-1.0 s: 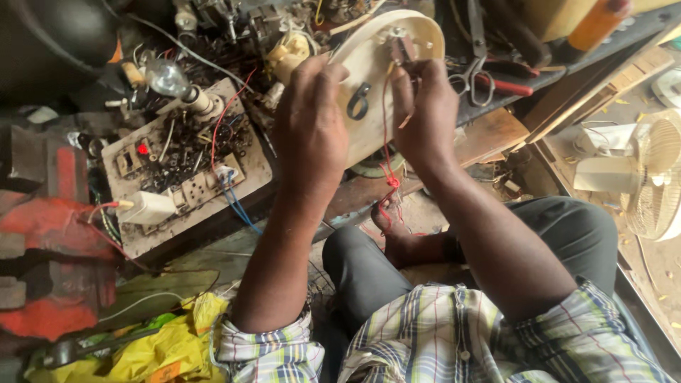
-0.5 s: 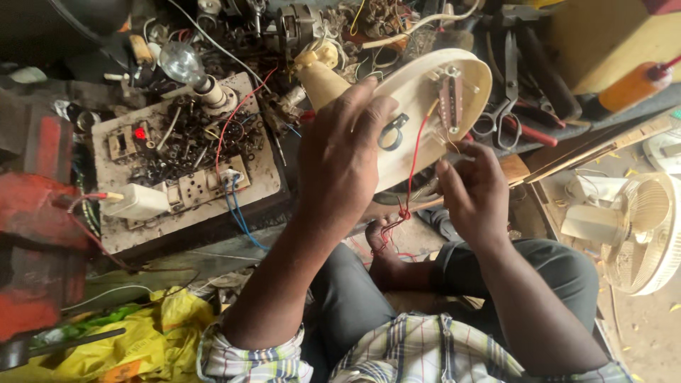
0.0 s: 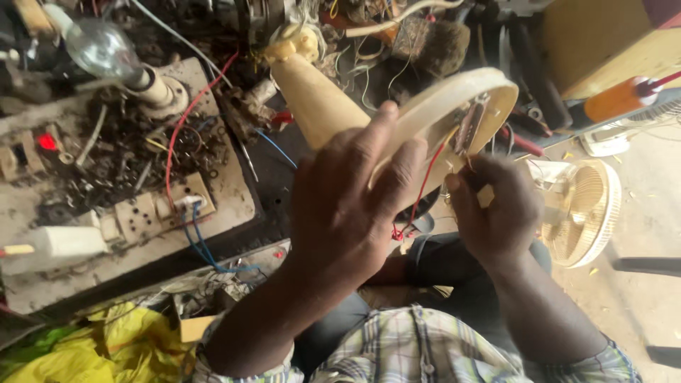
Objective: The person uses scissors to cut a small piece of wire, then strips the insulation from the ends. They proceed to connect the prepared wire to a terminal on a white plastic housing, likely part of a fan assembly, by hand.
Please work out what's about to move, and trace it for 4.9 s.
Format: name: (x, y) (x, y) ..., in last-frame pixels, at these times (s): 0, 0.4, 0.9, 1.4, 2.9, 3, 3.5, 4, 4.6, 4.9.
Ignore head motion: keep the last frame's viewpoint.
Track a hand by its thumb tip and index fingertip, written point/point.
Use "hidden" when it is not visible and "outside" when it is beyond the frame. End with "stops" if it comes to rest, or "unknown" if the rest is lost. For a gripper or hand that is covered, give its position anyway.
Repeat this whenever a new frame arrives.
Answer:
white plastic fan base housing: (431, 133) (457, 122) (410, 107) (390, 118) stops
thin yellowish wire leads: (467, 162) (476, 176) (480, 178) (470, 192) (461, 153) (460, 152) (464, 148) (455, 152) (463, 154) (462, 157)
left hand: (400, 171)/(412, 136) (413, 162)/(449, 125) (468, 205)/(500, 172) (455, 196)/(470, 184) (452, 177)/(465, 158) (451, 178)/(463, 157) (449, 177)/(458, 159) (451, 175)/(454, 161) (455, 177)/(460, 163) (448, 180)/(463, 159)
right hand: (458, 175)/(475, 163) (474, 196)/(479, 185) (451, 206)/(460, 200) (471, 200)/(457, 189) (458, 173)/(465, 159) (461, 171)/(469, 155) (470, 155)/(474, 142) (461, 153)/(479, 139) (456, 163)/(473, 155) (464, 154)/(479, 154)

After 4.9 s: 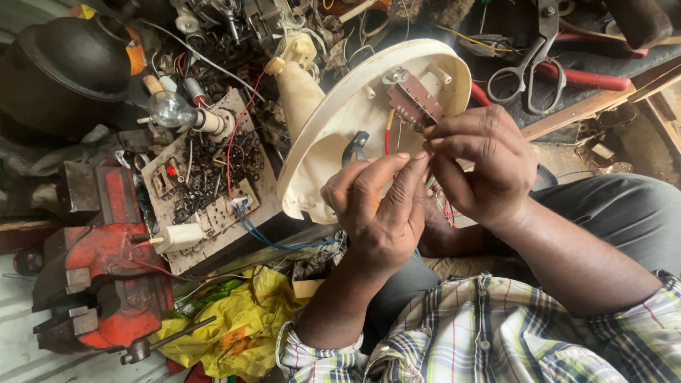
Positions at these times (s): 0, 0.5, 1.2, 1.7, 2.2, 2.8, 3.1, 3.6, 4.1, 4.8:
thin yellowish wire leads: (428, 149) (433, 153) (437, 163) (442, 161) (443, 162) (442, 165) (443, 166) (441, 160) (433, 155) (437, 161)
left hand: (422, 171)/(422, 153) (413, 171)/(414, 154) (431, 189)/(435, 174) (431, 196)/(439, 178) (433, 196)/(436, 182) (432, 195)/(434, 182) (432, 196)/(435, 182) (432, 182)/(436, 166) (432, 171)/(422, 165) (430, 183)/(428, 194)
right hand: (434, 144)/(441, 145) (439, 134)/(450, 136) (447, 187)/(452, 184) (457, 193)/(471, 166) (456, 181)/(457, 160) (450, 192)/(450, 183) (470, 170)/(456, 191) (447, 192)/(445, 175) (440, 174)/(439, 164) (445, 180)/(444, 169)

